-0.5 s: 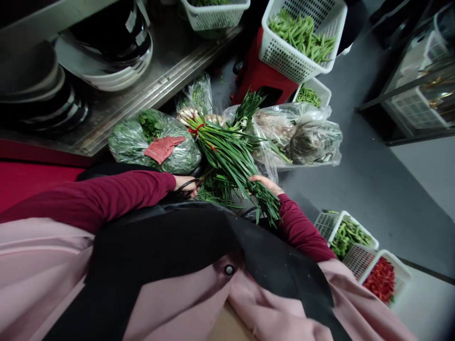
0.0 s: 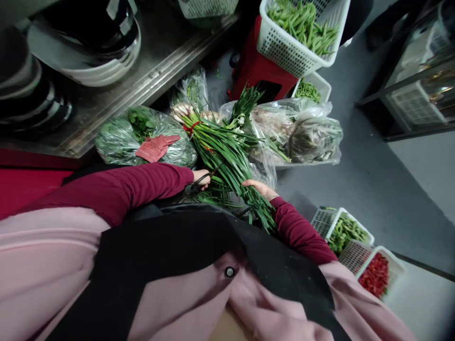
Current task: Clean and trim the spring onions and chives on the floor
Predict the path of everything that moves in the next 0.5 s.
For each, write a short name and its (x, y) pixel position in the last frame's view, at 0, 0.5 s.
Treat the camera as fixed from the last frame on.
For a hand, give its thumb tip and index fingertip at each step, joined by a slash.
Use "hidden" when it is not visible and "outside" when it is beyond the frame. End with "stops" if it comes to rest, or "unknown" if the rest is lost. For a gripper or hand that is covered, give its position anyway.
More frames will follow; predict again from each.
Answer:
left hand: (209, 183)/(209, 185) (205, 182)/(199, 189)
right hand: (243, 185)/(242, 187) (233, 192)/(231, 197)

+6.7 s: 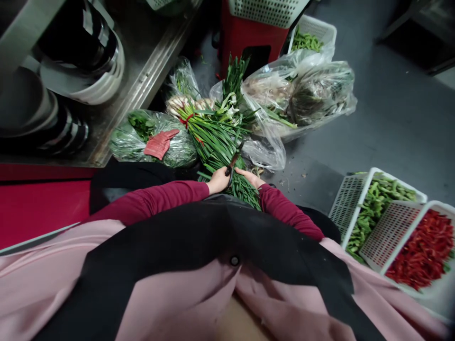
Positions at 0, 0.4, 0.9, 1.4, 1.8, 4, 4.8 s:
black scissors: (232, 163) (238, 170) (236, 172) (187, 177) (195, 163) (201, 169) (212, 165)
left hand: (234, 175)/(231, 175) (232, 183)/(231, 181) (231, 182)/(227, 183) (186, 185)/(187, 188) (195, 173)/(199, 174) (199, 177)/(197, 183) (213, 174)/(209, 176)
right hand: (234, 170)/(228, 178) (236, 179)/(227, 184) (234, 181)/(231, 182) (236, 182)/(234, 179) (235, 184)/(234, 182) (238, 186)/(236, 178) (235, 188)/(235, 180)

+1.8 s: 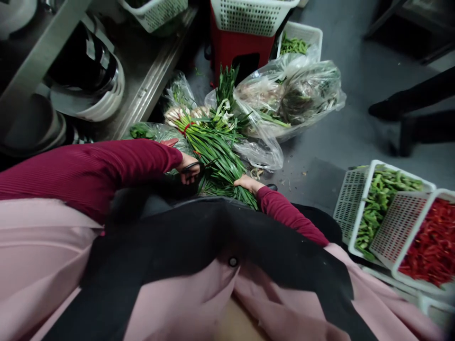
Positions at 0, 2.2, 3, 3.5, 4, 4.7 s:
black scissors: (193, 168) (201, 173) (211, 169) (211, 168) (208, 173) (208, 172)
left hand: (195, 178)/(198, 179) (199, 182)/(197, 187) (213, 177)/(209, 180) (211, 174)/(205, 178) (205, 183)/(204, 187) (211, 176)/(204, 179)

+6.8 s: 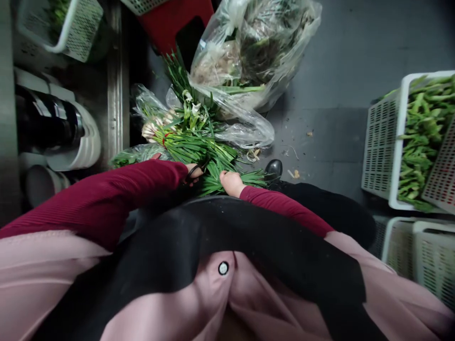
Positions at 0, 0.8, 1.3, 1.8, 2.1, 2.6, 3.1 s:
black scissors: (198, 169) (205, 167) (198, 185) (207, 178) (207, 178) (205, 181) (204, 181)
handful of cut green onion tops: (226, 178) (229, 178) (236, 169) (234, 177) (236, 176) (235, 179) (234, 181)
left hand: (204, 174)/(199, 180) (206, 177)/(203, 181) (199, 194)/(199, 198) (214, 178)/(216, 178) (211, 178)/(211, 180) (210, 183)/(210, 186) (211, 181)/(208, 185)
right hand: (228, 178)/(225, 172) (229, 179)/(227, 172) (245, 170)/(238, 162) (241, 181)/(237, 169) (245, 178)/(238, 168) (243, 179)/(237, 172) (243, 181)/(237, 174)

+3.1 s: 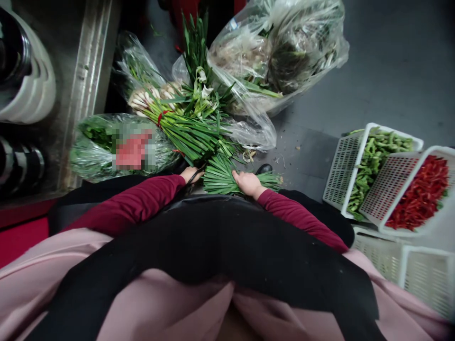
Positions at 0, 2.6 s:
handful of cut green onion tops: (230, 178) (238, 110)
right hand: (241, 180)/(234, 172) (244, 126)/(246, 119)

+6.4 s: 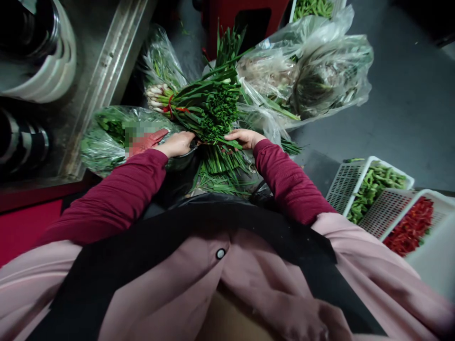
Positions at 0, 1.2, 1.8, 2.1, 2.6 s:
spring onion bunch tied with red band: (193, 109) hidden (196, 124) (194, 122) (193, 111)
black scissors: (193, 145) (211, 158) (216, 158) (215, 149) (214, 136)
left hand: (193, 148)/(194, 144) (211, 169)/(216, 168) (217, 170)/(212, 172) unknown

